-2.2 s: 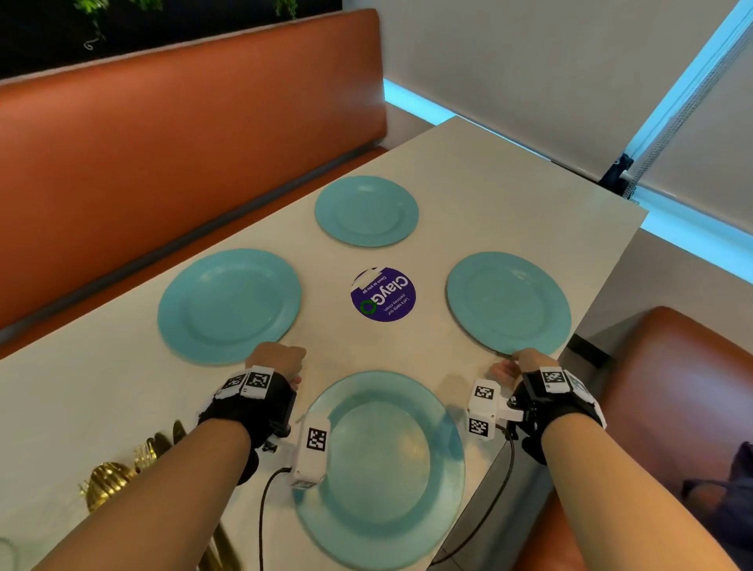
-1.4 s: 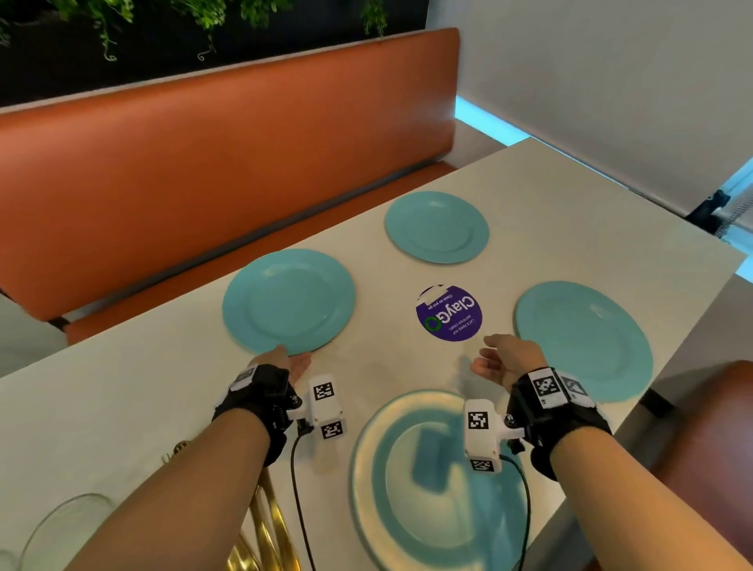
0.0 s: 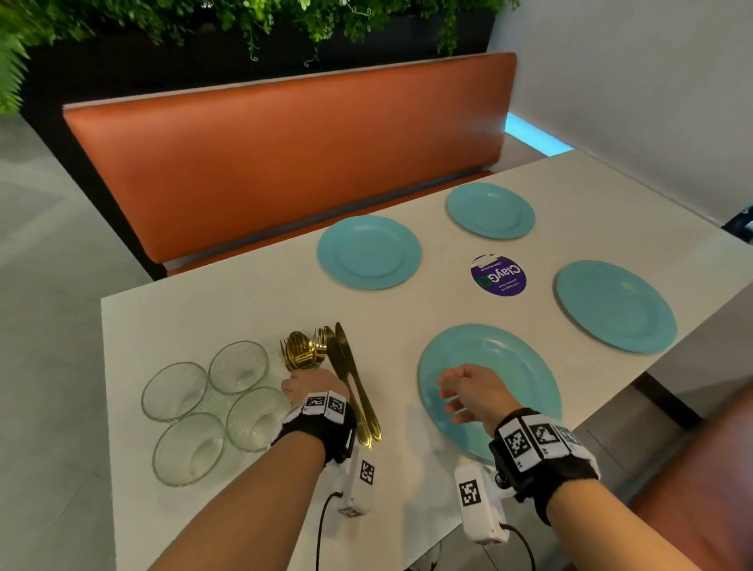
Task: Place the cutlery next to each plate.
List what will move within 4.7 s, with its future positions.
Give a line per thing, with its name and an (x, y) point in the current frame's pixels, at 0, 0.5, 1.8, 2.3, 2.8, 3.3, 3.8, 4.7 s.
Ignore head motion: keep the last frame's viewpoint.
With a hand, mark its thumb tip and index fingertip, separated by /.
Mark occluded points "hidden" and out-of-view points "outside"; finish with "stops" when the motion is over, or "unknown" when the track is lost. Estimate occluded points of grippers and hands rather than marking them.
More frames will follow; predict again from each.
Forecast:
bunch of gold forks and spoons: (308, 371) (333, 365) (462, 318) (367, 317) (366, 335) (382, 332) (388, 330) (470, 298)
gold fork: hidden hidden (464, 329) (425, 421) (424, 437) (430, 431) (432, 430) (427, 422)
left hand: (327, 384)/(315, 390) (332, 396)/(333, 403) (454, 331)/(450, 329) (369, 320)/(372, 325) (371, 331)/(369, 329) (383, 331)/(381, 329) (387, 331)/(389, 332) (465, 311)/(467, 308)
right hand: (442, 380)/(443, 384) (464, 381)/(465, 382) (461, 322)/(464, 334) (424, 415)/(424, 422) (418, 428)/(437, 413) (422, 422)/(445, 408) (423, 421)/(444, 406) (462, 307)/(467, 318)

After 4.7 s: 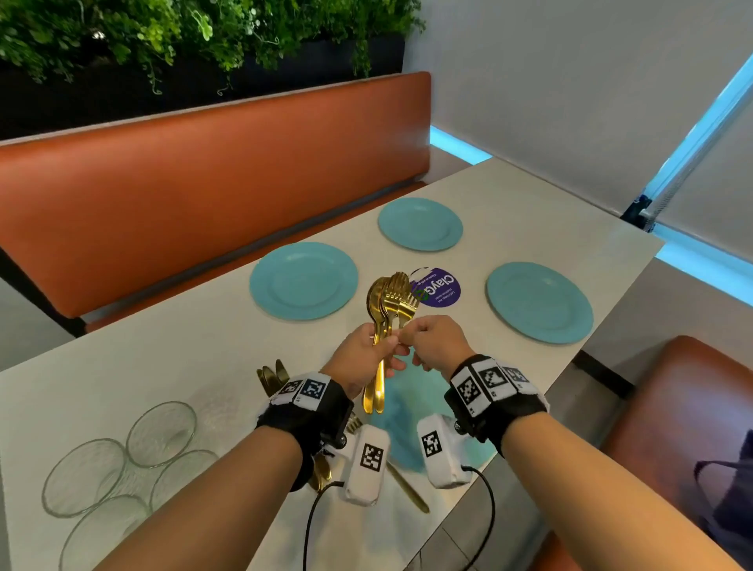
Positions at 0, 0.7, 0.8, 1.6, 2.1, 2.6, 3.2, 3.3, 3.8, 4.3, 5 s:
bunch of gold forks and spoons: (382, 334) (407, 285) (413, 284) (423, 285) (425, 286) (427, 288) (439, 288) (447, 287) (432, 293) (390, 308) (332, 248)
gold fork: (398, 330) (507, 316) (505, 318) (511, 308) (517, 308) (517, 306) (486, 271) (486, 271) (486, 271) (486, 271) hidden
gold fork: hidden hidden hidden hidden hidden hidden hidden hidden (443, 299) (414, 330) (392, 255)
left hand: (396, 335)/(397, 332) (413, 282)/(420, 288) (419, 280)/(425, 285) (431, 278)/(429, 286) (433, 279)/(429, 286) (436, 282)/(432, 288) (451, 285)/(447, 285) (459, 287)/(457, 284) (446, 292)/(456, 296) (399, 314)/(404, 318) (336, 243)/(337, 246)
right hand: (394, 330)/(399, 342) (499, 331)/(493, 334) (497, 336)/(490, 338) (498, 324)/(516, 320) (510, 328)/(512, 336) (512, 326)/(513, 336) (481, 293)/(480, 303) (466, 277)/(465, 291) (446, 286)/(439, 286) (422, 316)/(414, 323) (399, 252)/(405, 257)

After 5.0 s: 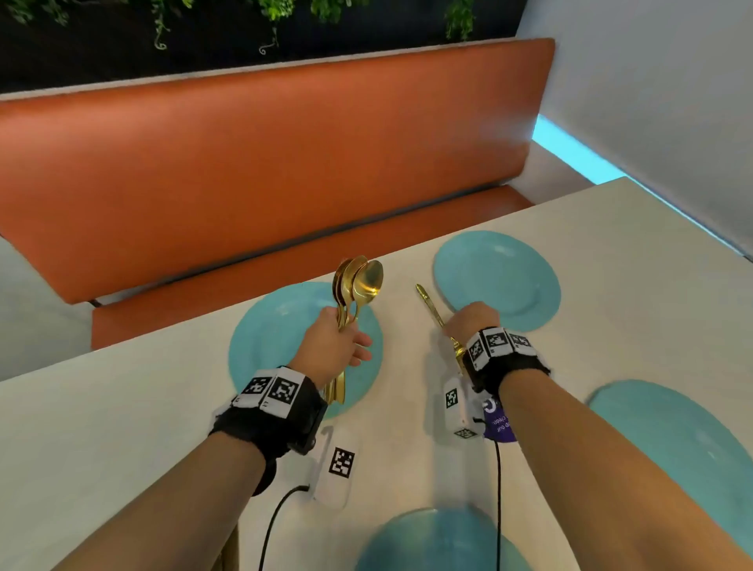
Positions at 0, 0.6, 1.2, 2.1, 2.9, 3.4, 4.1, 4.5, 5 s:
bunch of gold forks and spoons: (346, 323) (339, 317) (338, 319) (347, 323) (343, 380) (344, 364) (430, 307) (431, 301) (429, 298)
gold fork: (442, 324) (427, 298) (425, 287) (424, 285) (439, 303) stops
gold spoon: hidden hidden hidden hidden (370, 375) (437, 395) (586, 303) (574, 290) (561, 279)
left hand: (354, 316)/(356, 318) (345, 313)/(350, 314) (345, 315)/(351, 317) (353, 319)/(357, 320) (358, 387)/(369, 381) (355, 368)/(364, 368) (445, 307)/(443, 301) (441, 297)/(443, 293) (438, 294)/(441, 290)
right hand: (453, 323)/(461, 334) (441, 304)/(444, 308) (440, 292)/(442, 295) (429, 291)/(437, 297) (366, 379)/(352, 368) (454, 387)/(445, 388) (580, 323)/(603, 322) (580, 299)/(588, 309) (581, 290)/(561, 280)

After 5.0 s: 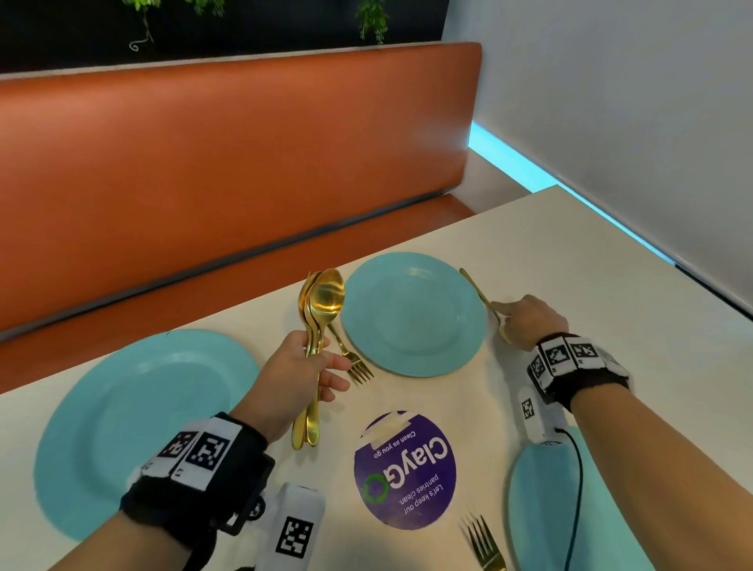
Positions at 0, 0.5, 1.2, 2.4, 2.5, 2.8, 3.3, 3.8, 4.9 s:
bunch of gold forks and spoons: (314, 348) (310, 348) (303, 346) (309, 346) (308, 345) (304, 341) (304, 351) (300, 361) (414, 566)
gold spoon: (488, 305) (493, 300) (471, 279) (469, 278) (469, 277) (474, 282) stops
left hand: (325, 343)/(331, 337) (320, 344)/(325, 337) (311, 340)/(319, 334) (319, 338)/(325, 332) (319, 339)/(324, 332) (314, 337)/(320, 331) (317, 346)/(321, 339) (313, 356)/(319, 348) (439, 566)/outside
right hand: (508, 318)/(490, 304) (501, 309)/(505, 314) (485, 283)/(491, 284) (478, 279)/(478, 282) (480, 276)/(478, 275) (413, 373)/(414, 339) (456, 348)/(459, 365) (461, 337)/(472, 362) (633, 537)/(641, 565)

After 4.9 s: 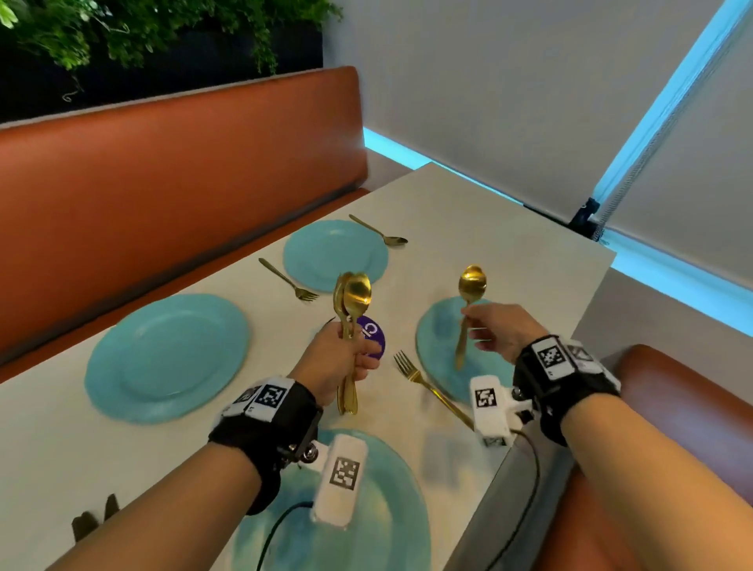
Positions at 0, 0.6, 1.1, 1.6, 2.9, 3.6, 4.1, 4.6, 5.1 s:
bunch of gold forks and spoons: (349, 336) (389, 299) (388, 297) (387, 299) (242, 391) (132, 372) (123, 347) (130, 346) (120, 351)
gold spoon: (467, 316) (521, 326) (502, 318) (497, 316) (513, 298) stops
gold spoon: hidden hidden hidden hidden (272, 387) (270, 370) (271, 323) (254, 310) (245, 308)
left hand: (362, 333)/(370, 331) (395, 292)/(399, 293) (396, 289)/(396, 289) (395, 291)/(395, 290) (254, 393)/(257, 393) (147, 365)/(151, 363) (134, 335)/(139, 337) (135, 334)/(146, 338) (127, 338)/(137, 340)
right hand: (463, 312)/(463, 318) (528, 315)/(524, 317) (515, 312)/(510, 312) (513, 311)/(506, 311) (265, 392)/(259, 393) (266, 376)/(270, 374) (257, 321)/(288, 318) (251, 314)/(277, 306) (243, 312)/(269, 304)

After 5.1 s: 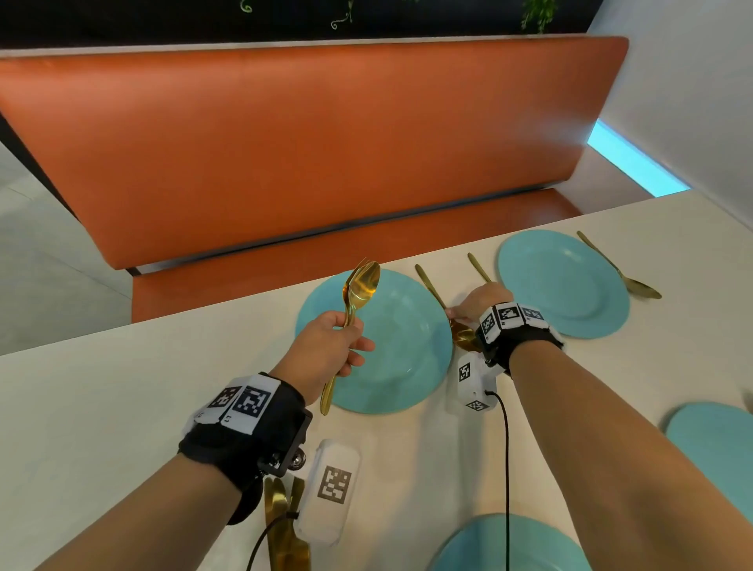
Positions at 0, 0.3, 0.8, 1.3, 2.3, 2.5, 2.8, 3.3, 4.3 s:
bunch of gold forks and spoons: (347, 326) (348, 327) (370, 342) (473, 451) hidden hidden hidden hidden hidden
gold spoon: hidden hidden hidden (485, 444) outside outside outside outside outside
gold fork: hidden hidden hidden (467, 444) (458, 516) (450, 512) (453, 500) (447, 515) (453, 512)
left hand: (359, 316)/(362, 320) (361, 318)/(365, 323) (374, 349)/(381, 338) (485, 448)/(515, 475) (467, 521)/(479, 528) (457, 515)/(469, 516) (459, 507)/(464, 496) (453, 520)/(461, 514) (456, 517)/(464, 508)
right hand: (441, 312)/(476, 315) (442, 310)/(476, 314) (427, 296)/(432, 297) (480, 432)/(477, 450) outside outside outside outside (628, 566)/outside

